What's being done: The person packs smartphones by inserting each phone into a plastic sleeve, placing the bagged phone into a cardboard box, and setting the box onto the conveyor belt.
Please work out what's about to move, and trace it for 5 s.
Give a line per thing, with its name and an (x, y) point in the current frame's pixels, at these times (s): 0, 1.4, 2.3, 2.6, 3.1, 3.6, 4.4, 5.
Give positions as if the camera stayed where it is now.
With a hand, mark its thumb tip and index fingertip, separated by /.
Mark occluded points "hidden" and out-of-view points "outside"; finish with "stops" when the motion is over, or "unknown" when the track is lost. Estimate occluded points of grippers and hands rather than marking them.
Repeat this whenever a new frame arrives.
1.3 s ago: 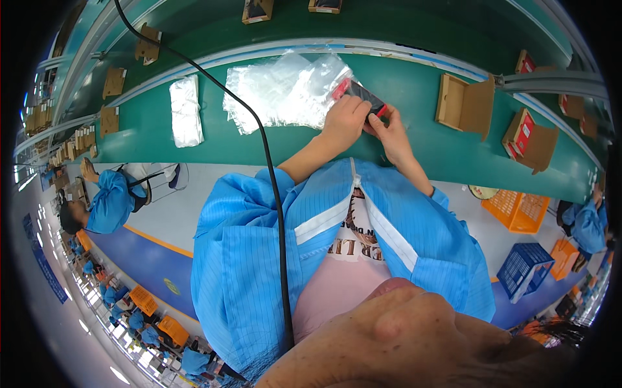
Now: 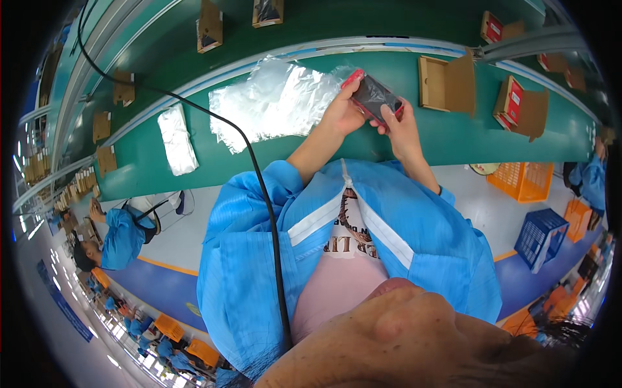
red smartphone: (373, 97) (399, 83) (389, 78) (390, 65) (289, 10) stops
red smartphone: (493, 29) (493, 29) (493, 29) (493, 29) (493, 29) (442, 16) (404, 95) (401, 97)
open brown cardboard box: (446, 83) (389, 69) (395, 74) (397, 64) (290, 11) stops
open brown cardboard box: (501, 30) (501, 30) (501, 30) (501, 30) (472, 12) (440, 26) (451, 80) (451, 80)
clear plastic sleeve: (367, 94) (397, 83) (389, 79) (391, 67) (289, 10) stops
left hand: (358, 77)/(369, 77) (386, 98)/(377, 80) (376, 101)/(371, 71) (366, 95)/(360, 71) (363, 106)/(361, 86) (365, 107)/(362, 87) (361, 100)/(358, 84) (330, 99)/(329, 98)
right hand: (384, 104)/(391, 96) (409, 94)/(408, 89) (404, 93)/(405, 88) (411, 77)/(408, 75) (449, 31)/(460, 35) (462, 43)/(462, 34) (456, 116)/(464, 124) (391, 90)/(397, 63)

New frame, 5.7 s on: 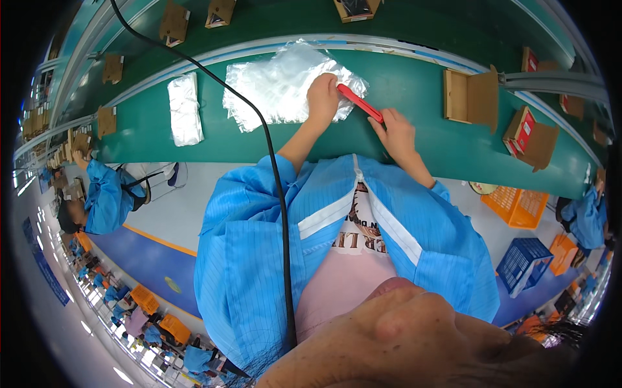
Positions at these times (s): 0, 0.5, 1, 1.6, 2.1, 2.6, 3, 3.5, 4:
red smartphone: (360, 103) (343, 90) (322, 71) (360, 60) (365, 55) (433, 53) (430, 85) (408, 78) (429, 24)
open brown cardboard box: (471, 98) (471, 98) (471, 98) (471, 98) (471, 98) (476, 92) (421, 75) (413, 76) (438, 26)
clear plastic sleeve: (332, 82) (327, 75) (323, 72) (361, 60) (373, 59) (436, 53) (431, 84) (410, 80) (429, 25)
left hand: (337, 84)/(336, 80) (336, 84)/(339, 79) (349, 92)/(351, 86) (332, 58)/(343, 58) (362, 56)/(361, 47) (424, 68)/(427, 55) (406, 86)/(423, 77) (395, 85)/(398, 65) (346, 82)/(349, 72)
right hand: (374, 115)/(382, 113) (351, 99)/(355, 98) (338, 83)/(345, 65) (381, 74)/(379, 61) (470, 130)/(485, 127) (491, 101)/(504, 110) (427, 100)/(426, 99) (420, 98)/(420, 98) (440, 45)/(440, 51)

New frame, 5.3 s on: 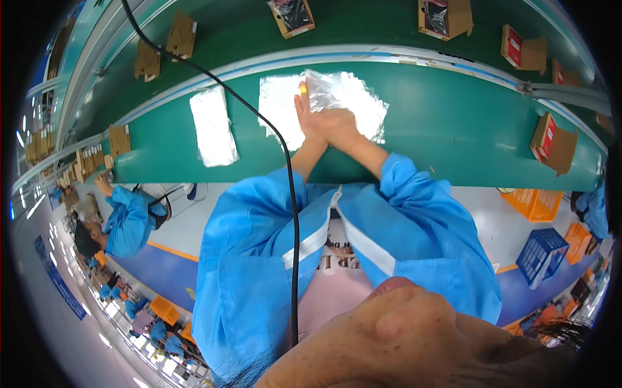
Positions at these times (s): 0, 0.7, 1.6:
left hand: (325, 102)/(313, 84) (330, 101)/(317, 78) (375, 110)/(372, 108)
right hand: (325, 102)/(328, 104) (369, 113)/(374, 95) (494, 60)/(511, 67)

